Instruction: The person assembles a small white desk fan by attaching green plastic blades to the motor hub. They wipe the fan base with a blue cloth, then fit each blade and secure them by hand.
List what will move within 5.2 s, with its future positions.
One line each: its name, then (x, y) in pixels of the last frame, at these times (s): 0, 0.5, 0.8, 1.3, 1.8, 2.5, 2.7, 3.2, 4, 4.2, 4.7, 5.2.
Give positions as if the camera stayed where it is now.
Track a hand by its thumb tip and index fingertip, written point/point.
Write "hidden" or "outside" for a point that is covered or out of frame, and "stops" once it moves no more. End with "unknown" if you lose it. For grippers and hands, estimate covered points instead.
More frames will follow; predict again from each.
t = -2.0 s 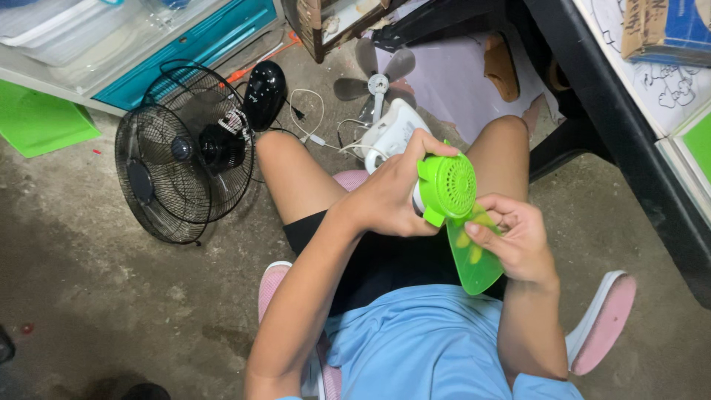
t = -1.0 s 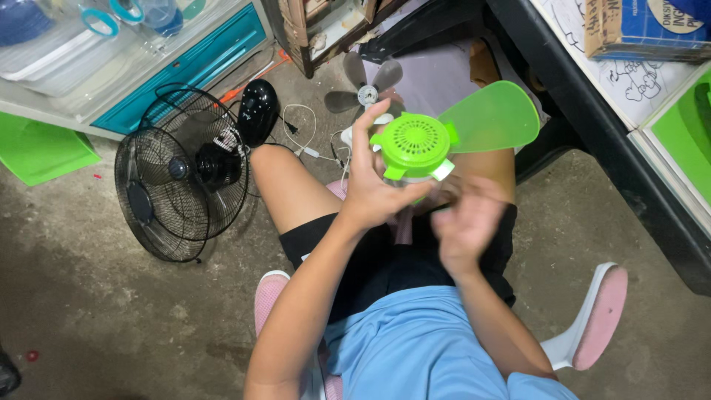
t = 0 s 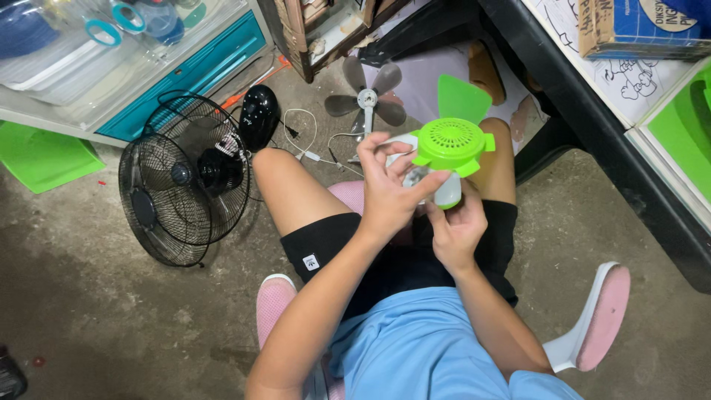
white clip fan with green hub: (447, 158) (410, 154) (418, 157) (408, 156) (411, 154) (415, 165) (413, 164) (415, 170) (416, 182) (413, 168) (385, 163) (384, 161)
green fan blade: (462, 100) (418, 108) (450, 106) (439, 108) (452, 100) (462, 124) (461, 123) (464, 132) (468, 151) (458, 135) (467, 76) (435, 80)
green fan blade: hidden hidden outside outside (495, 200) (474, 217) (473, 221) (475, 228) (461, 242) (471, 226) (393, 118) (452, 116)
left hand: (441, 178)/(391, 136) (415, 158)/(407, 138) (407, 165)/(420, 149) (394, 159)/(405, 145) (384, 162)/(410, 133) (399, 174)/(417, 142) (395, 174)/(417, 142) (400, 184)/(415, 153) (408, 200)/(424, 157) (405, 175)/(415, 145) (318, 119)/(384, 111) (328, 112)/(394, 115)
right hand: (430, 201)/(451, 174) (413, 217)/(423, 187) (693, 126)/(710, 122) outside (492, 182)/(499, 160) (466, 190)/(471, 171) (467, 193)/(472, 174) (464, 203)/(467, 180) (453, 209)/(453, 195) (477, 194)/(472, 169) (470, 201)/(468, 180) (411, 221)/(419, 191)

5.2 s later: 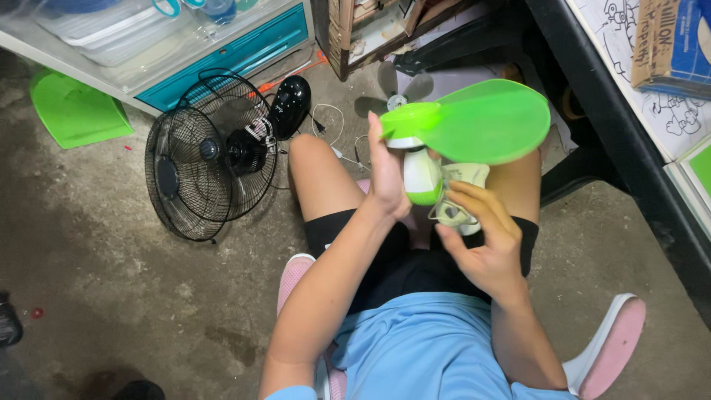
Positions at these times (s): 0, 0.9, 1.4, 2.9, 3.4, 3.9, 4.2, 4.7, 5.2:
white clip fan with green hub: (419, 162) (453, 149) (439, 151) (443, 139) (441, 144) (448, 153) (448, 151) (445, 149) (436, 143)
green fan blade: (478, 89) (448, 82) (449, 102) (424, 71) (424, 69) (431, 76) (429, 77) (426, 79) (406, 87)
green fan blade: (491, 126) (519, 131) (516, 142) (516, 99) (516, 102) (516, 114) (508, 115) (502, 118) (491, 97)
green fan blade: hidden hidden outside (511, 196) (509, 203) (510, 207) (508, 203) (504, 200) (526, 172)
left hand: (368, 109)/(433, 119) (473, 177)/(432, 124) (449, 168)/(433, 139) (463, 169)/(423, 119) (459, 176)/(421, 122) (460, 191)/(431, 125) (455, 190)/(433, 125) (459, 184)/(429, 128) (459, 164)/(413, 124)
right hand: (439, 224)/(452, 194) (503, 218)/(506, 194) outside (535, 191)/(542, 176) (533, 199)/(540, 178) (530, 202)/(537, 184) (522, 197)/(529, 180) (521, 193)/(526, 174) (438, 221)/(466, 180)

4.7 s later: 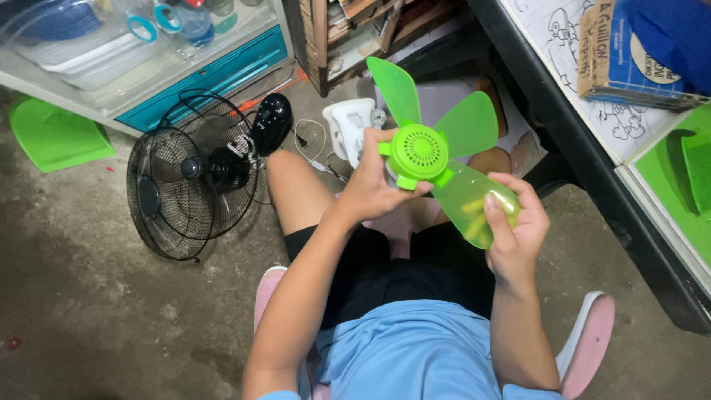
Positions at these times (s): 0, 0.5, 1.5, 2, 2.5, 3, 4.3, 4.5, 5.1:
white clip fan with green hub: (417, 156) (408, 150) (489, 158) (480, 159) (475, 168) (471, 162) (473, 168) (468, 170) (461, 173)
green fan blade: (394, 89) (376, 97) (418, 170) (516, 115) (465, 113) (390, 155) (416, 163) (412, 166) (410, 174)
green fan blade: (468, 124) (456, 105) (439, 107) (569, 170) (543, 131) (424, 115) (403, 134) (365, 148) (350, 156)
green fan blade: (474, 203) (493, 176) (516, 107) (508, 205) (567, 189) (509, 111) (552, 151) (549, 138) (542, 141)
left hand: (430, 189)/(400, 135) (430, 169)/(385, 132) (470, 248)/(486, 198) (464, 254)/(455, 248) (419, 158)/(422, 151) (470, 210)/(464, 161) (439, 172)/(425, 164) (435, 161)/(420, 138) (435, 163)/(432, 148)
right hand: (490, 196)/(494, 177) (415, 226)/(440, 186) (454, 181)/(475, 164) (455, 183)/(459, 179) (458, 189)/(472, 170) (452, 182)/(467, 174) (463, 182)/(478, 167) (460, 186)/(472, 171) (455, 190)/(464, 175)

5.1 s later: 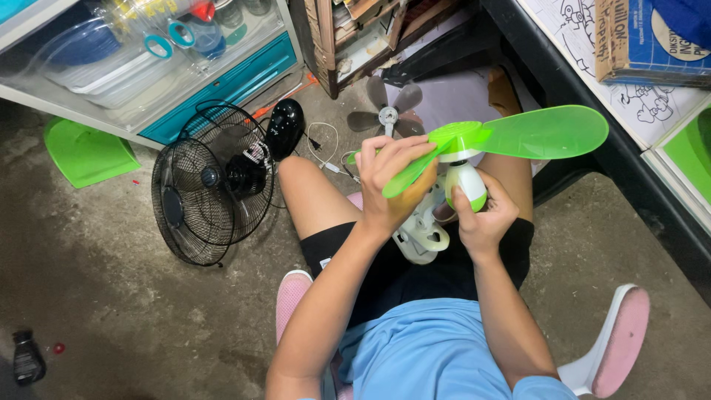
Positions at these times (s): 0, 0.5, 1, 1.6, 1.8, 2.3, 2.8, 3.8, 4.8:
white clip fan with green hub: (463, 170) (463, 172) (458, 177) (449, 180) (445, 177) (429, 189) (429, 196) (436, 195) (442, 193)
green fan blade: (411, 173) (405, 162) (382, 153) (382, 161) (376, 153) (350, 169) (350, 174) (357, 174) (366, 161)
green fan blade: (544, 132) (539, 119) (505, 120) (462, 144) (467, 144) (465, 154) (465, 155) (474, 158) hidden
green fan blade: hidden hidden hidden hidden hidden outside outside outside (525, 204)
left hand: (435, 161)/(430, 147) (434, 160)/(423, 143) (403, 148)/(408, 142) (426, 175)/(444, 176) (453, 190)/(442, 182) (426, 162)/(440, 167) (425, 170)/(443, 183) (434, 172)/(447, 178) (399, 163)/(443, 169)
right hand: (458, 188)/(467, 171) (457, 188)/(466, 172) (451, 192)/(465, 189) (441, 193)/(458, 188) (435, 194)/(458, 189) (414, 226)/(444, 193) (667, 168)/(705, 148) outside (535, 201)/(549, 187)

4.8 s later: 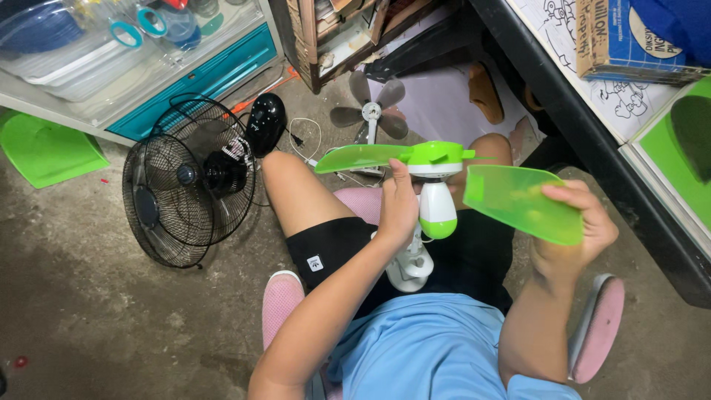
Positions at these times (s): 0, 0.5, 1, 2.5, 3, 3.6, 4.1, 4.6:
green fan blade: (359, 158) (379, 157) (385, 158) (390, 172) (388, 169) (387, 162) stops
green fan blade: (522, 202) (531, 188) (529, 174) (556, 156) (546, 163) (534, 153) (531, 159) (510, 152)
left hand: (393, 160)/(436, 167) (417, 162)/(445, 177) (426, 164)/(449, 170) (455, 187)/(437, 170) (446, 179)/(436, 168) (429, 168)/(437, 168) (429, 170)/(436, 168) (423, 164)/(432, 167)
right hand: (530, 199)/(542, 185) (547, 196)/(585, 175) (538, 163)/(562, 165) (568, 156)/(630, 117) (556, 172)/(607, 150) (524, 157)/(582, 149) (515, 172)/(576, 153) (481, 165)/(545, 140)

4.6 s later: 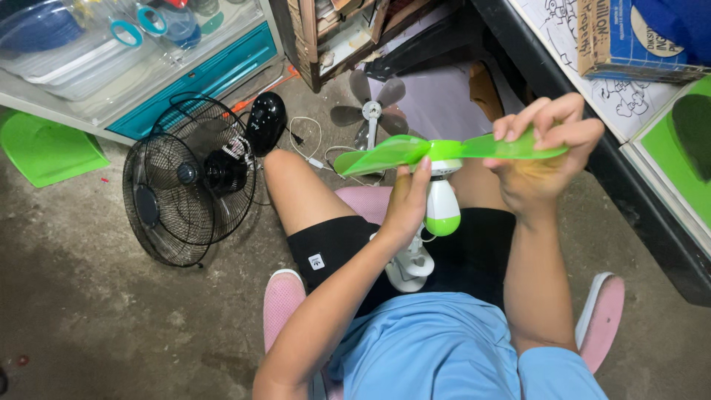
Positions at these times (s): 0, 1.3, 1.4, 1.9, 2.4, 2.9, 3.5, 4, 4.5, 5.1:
white clip fan with green hub: (441, 189) (435, 189) (429, 189) (419, 178) (429, 189) (427, 191) (436, 189) (449, 186) (439, 182) (441, 183)
green fan blade: (383, 156) (364, 145) (360, 143) (344, 142) (352, 144) (349, 151) (366, 161) (375, 166) (380, 168) (374, 169)
green fan blade: (350, 161) (384, 172) (379, 173) (369, 168) hidden hidden hidden hidden hidden hidden
green fan blade: hidden hidden (459, 180) (471, 173) (485, 166) (492, 168) (491, 154) (501, 152) (485, 143) (481, 146)
green fan blade: (511, 147) (458, 125) (458, 129) (422, 116) (427, 137) (398, 137) (377, 140) (393, 143) (371, 144) (372, 141)
dark translucent fan blade: (692, 131) (692, 131) (692, 131) (692, 131) (692, 131) (686, 133) (523, 126) (521, 127) (517, 134) (512, 141)
left hand: (423, 160)/(432, 163) (409, 158)/(444, 179) (408, 158)/(442, 178) (388, 146)/(428, 158) (404, 155)/(445, 169) (397, 155)/(450, 174) (405, 158)/(454, 173) (414, 158)/(444, 161) (414, 160)/(446, 168) (427, 159)/(435, 162)
right hand: (482, 161)/(545, 135) (437, 146)/(444, 141) (434, 146)/(441, 139) (443, 148)/(444, 126) (597, 148)/(620, 129) (655, 149)/(672, 135) (507, 133)/(520, 130) (521, 131)/(537, 123) (508, 135)/(532, 128) (503, 140)/(521, 131)

